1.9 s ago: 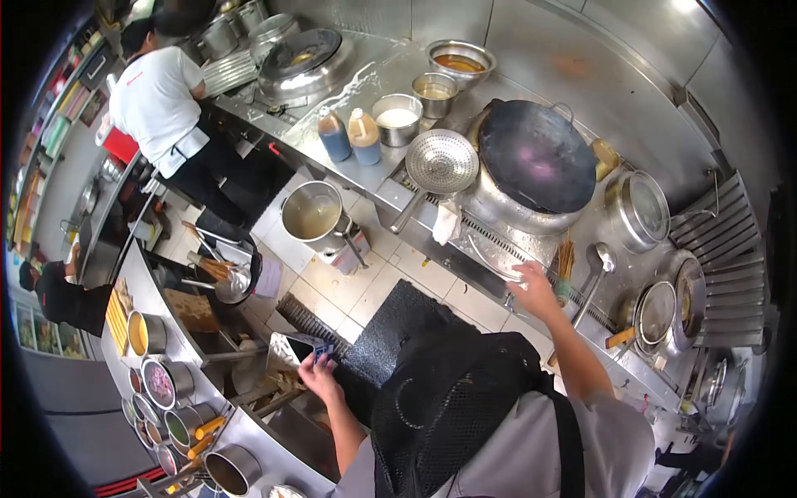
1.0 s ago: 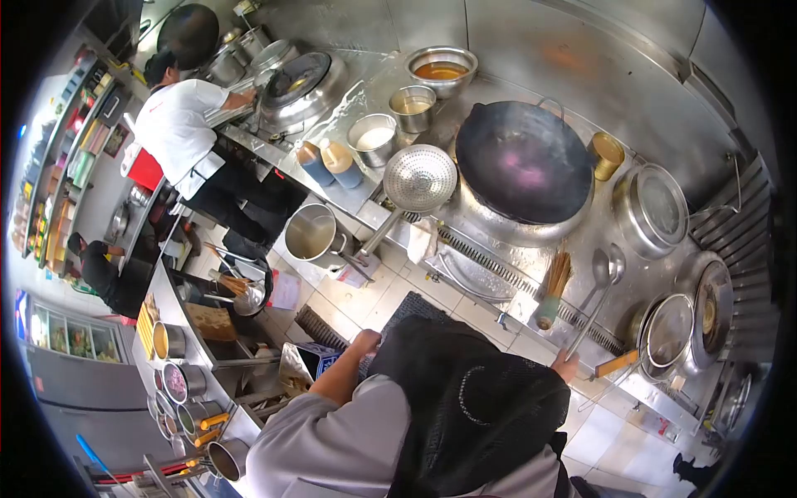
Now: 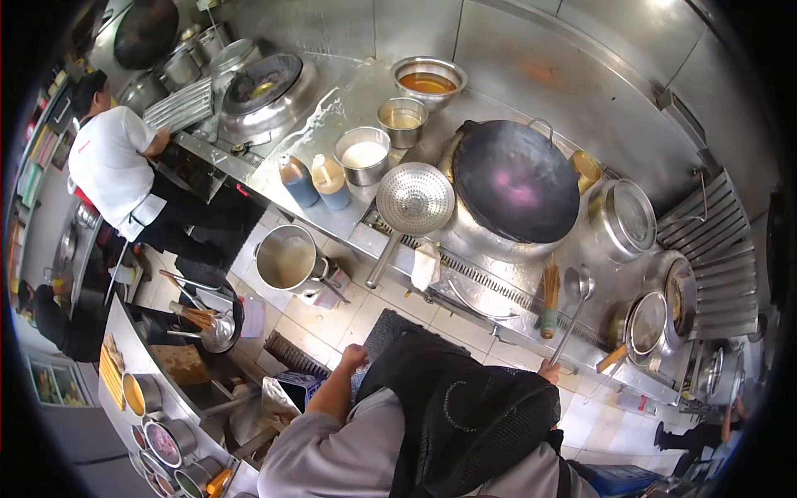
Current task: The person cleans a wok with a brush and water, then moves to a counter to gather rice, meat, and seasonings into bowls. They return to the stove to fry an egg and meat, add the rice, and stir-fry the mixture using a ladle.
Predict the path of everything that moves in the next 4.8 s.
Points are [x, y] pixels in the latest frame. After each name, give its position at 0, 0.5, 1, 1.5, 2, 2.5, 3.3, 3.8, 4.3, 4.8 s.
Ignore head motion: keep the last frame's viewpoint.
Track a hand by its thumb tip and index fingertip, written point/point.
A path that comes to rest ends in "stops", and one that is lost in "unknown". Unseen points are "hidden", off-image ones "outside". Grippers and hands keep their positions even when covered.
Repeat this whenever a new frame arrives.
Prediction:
long steel ladle: [572, 320] [571, 325] [581, 325] [660, 230] [536, 123] [444, 69] [453, 71] [554, 128] [572, 213] [540, 160]
folded white cloth: [426, 266] [426, 266] [428, 262] [459, 237] [492, 234] [500, 241] [498, 239] [497, 237] [486, 251] [372, 316]
left hand: [365, 349]/[365, 354] [377, 326]/[374, 326] [428, 266]/[417, 253] [460, 231]/[463, 228] [487, 216]/[494, 225] [507, 236]/[506, 234] [505, 228]/[495, 232] [501, 226]/[500, 226] [482, 228]/[489, 235] [378, 308]/[379, 299]
right hand: [547, 356]/[552, 362] [544, 359]/[549, 366] [547, 364]/[549, 368] [609, 298]/[615, 294] [536, 194]/[540, 184] [457, 97]/[460, 100] [464, 82]/[466, 88] [564, 137]/[565, 147] [580, 268]/[580, 252] [537, 231]/[549, 211]

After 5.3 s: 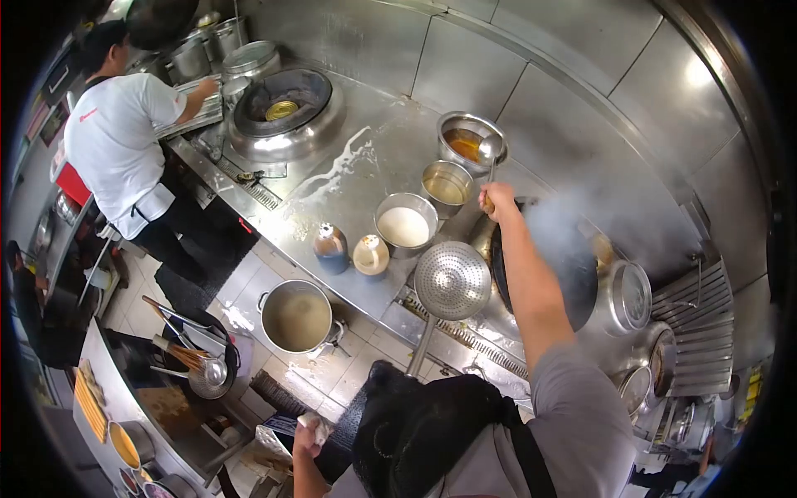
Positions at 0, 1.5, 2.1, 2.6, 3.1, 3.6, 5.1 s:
long steel ladle: [491, 174] [592, 328] [585, 354] [587, 328] [588, 319] [591, 319] [606, 343]
folded white cloth: [313, 430] [427, 421] [425, 431] [434, 434] [489, 424] [498, 427] [533, 331]
left hand: [317, 416]/[315, 410] [428, 414]/[430, 406] [432, 424]/[430, 413] [439, 426]/[436, 414] [493, 412]/[490, 402] [506, 413]/[505, 403] [533, 314]/[535, 316]
right hand: [481, 182]/[481, 183] [598, 340]/[598, 341] [581, 388]/[580, 373] [571, 371]/[585, 354] [590, 346]/[582, 336] [587, 345]/[585, 338] [606, 366]/[603, 365]

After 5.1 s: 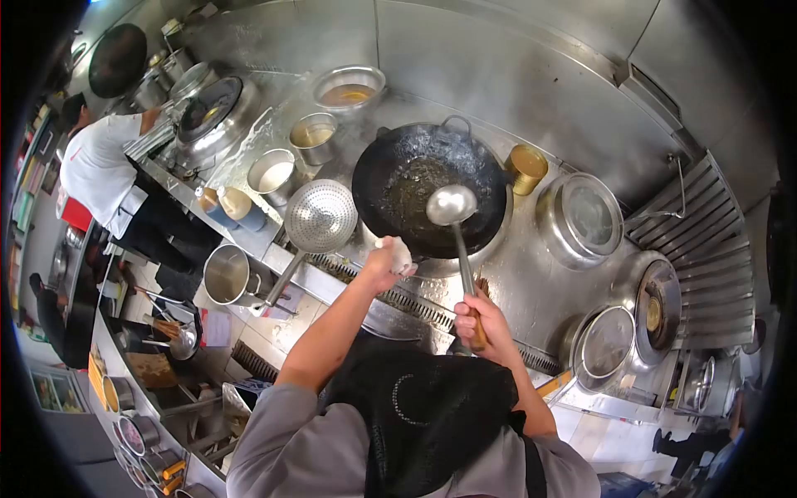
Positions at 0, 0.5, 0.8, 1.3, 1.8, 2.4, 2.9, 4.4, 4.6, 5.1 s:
long steel ladle: [462, 255] [500, 252] [488, 229] [429, 89] [318, 15] [299, 8] outside [333, 75] [334, 92] [328, 88]
folded white cloth: [397, 255] [393, 257] [387, 257] [346, 197] [303, 113] [291, 97] [290, 88] [350, 211] [359, 236] [370, 241]
large black wok: [430, 189] [430, 191] [427, 195] [401, 146] [323, 73] [294, 55] [316, 35] [429, 170] [427, 190] [434, 192]
left hand: [388, 234]/[400, 238] [405, 239]/[405, 240] [397, 248]/[395, 245] [356, 184]/[356, 184] [306, 101]/[307, 103] [303, 95]/[286, 94] [307, 93]/[282, 81] [357, 199]/[359, 196] [365, 227]/[370, 223] [377, 222]/[377, 230]
right hand: [467, 290]/[467, 289] [504, 337]/[517, 305] [487, 333]/[499, 301] [450, 144]/[452, 110] [340, 30]/[340, 19] [314, 23]/[315, 21] [335, 22]/[346, 8] [328, 102]/[348, 94] [329, 114]/[348, 109] [332, 100]/[334, 102]

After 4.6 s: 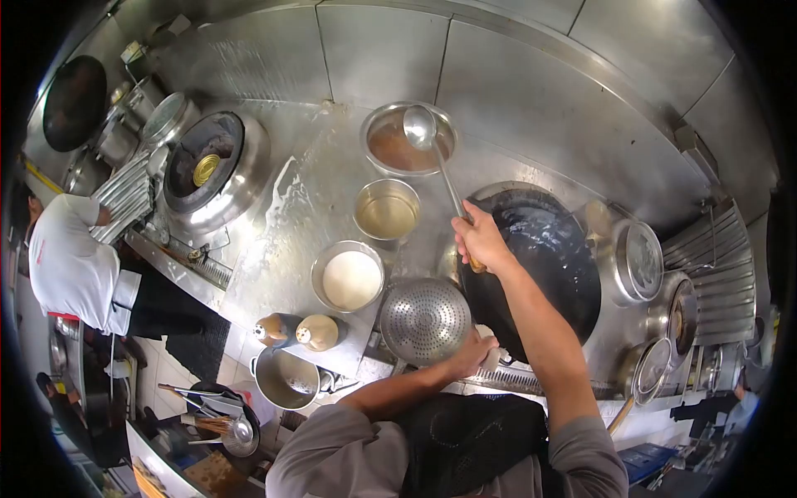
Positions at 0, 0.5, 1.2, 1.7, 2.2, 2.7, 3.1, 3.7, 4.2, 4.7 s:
long steel ladle: [446, 177] [446, 175] [474, 167] [605, 289] [566, 346] [572, 321] [577, 403] outside outside outside
folded white cloth: [488, 349] [495, 349] [492, 346] [490, 376] [443, 408] [434, 376] stops
left hand: [496, 340]/[495, 331] [508, 334]/[493, 330] [501, 334]/[491, 327] [494, 361]/[495, 361] [450, 406]/[437, 397] [443, 379]/[427, 368] [419, 444]/[392, 444] outside outside outside
right hand: [455, 219]/[464, 201] [461, 199]/[457, 199] [486, 206]/[480, 192] [602, 350]/[606, 328] [600, 376]/[583, 367] [577, 375]/[580, 352] [605, 424]/[603, 422] outside outside outside

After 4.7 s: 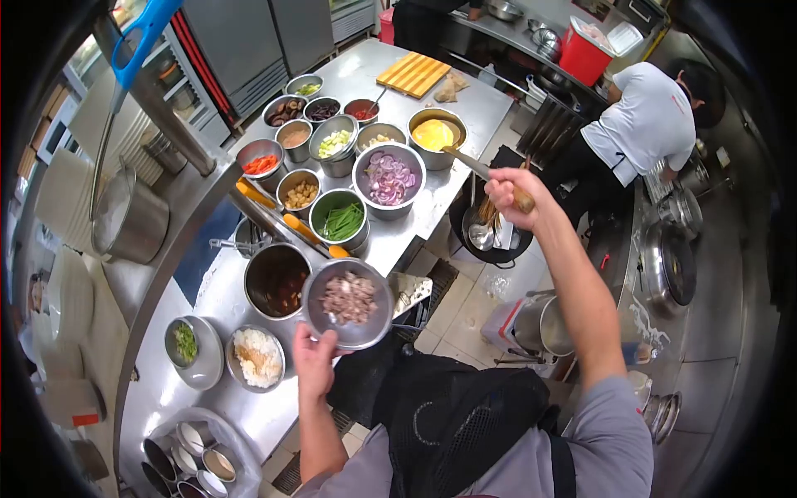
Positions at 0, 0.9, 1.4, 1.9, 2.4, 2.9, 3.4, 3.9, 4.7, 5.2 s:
long steel ladle: [471, 162] [501, 173] [614, 358] outside outside outside outside outside outside outside
small steel meat bowl: [347, 303] [437, 242] [539, 239] [617, 454] [615, 485] [632, 475] [624, 494] outside [382, 382] [213, 326]
left hand: [333, 327]/[322, 326] [431, 254]/[419, 255] [534, 253]/[525, 247] [608, 460]/[610, 452] [611, 485]/[612, 482] [628, 472]/[628, 470] [621, 486]/[624, 486] outside [367, 372]/[361, 362] [201, 322]/[201, 321]
right hand: [492, 168]/[499, 176] [523, 199]/[516, 192] [615, 427]/[612, 398] outside outside outside outside outside outside outside

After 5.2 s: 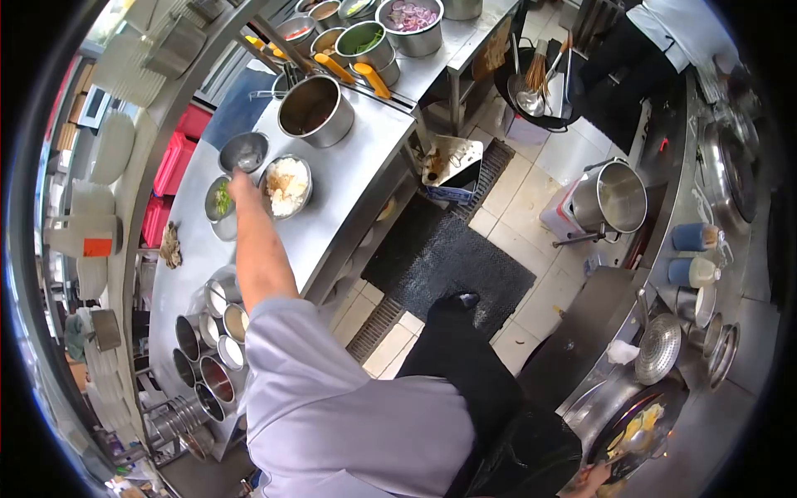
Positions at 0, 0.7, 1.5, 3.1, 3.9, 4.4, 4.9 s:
long steel ladle: [623, 453] [624, 454] [622, 457] [619, 464] [614, 482] [603, 480] [610, 480]
folded white cloth: [621, 352] [621, 352] [621, 352] [621, 352] [621, 352] [624, 351] [627, 388]
small steel meat bowl: [243, 153] hidden hidden hidden [282, 154] hidden hidden
steel rice bowl: [285, 187] [463, 267] [637, 382] [579, 276] [314, 251] [314, 251] hidden
left hand: [237, 165]/[238, 169] [422, 261]/[434, 245] [616, 353]/[626, 345] [524, 244]/[523, 227] [408, 211]/[403, 214] [624, 354]/[631, 335] [631, 398]/[642, 382]
right hand: [604, 461]/[600, 459] [598, 467]/[596, 462] [603, 467]/[607, 461] [588, 484]/[600, 483] outside outside [569, 496]/[581, 494]

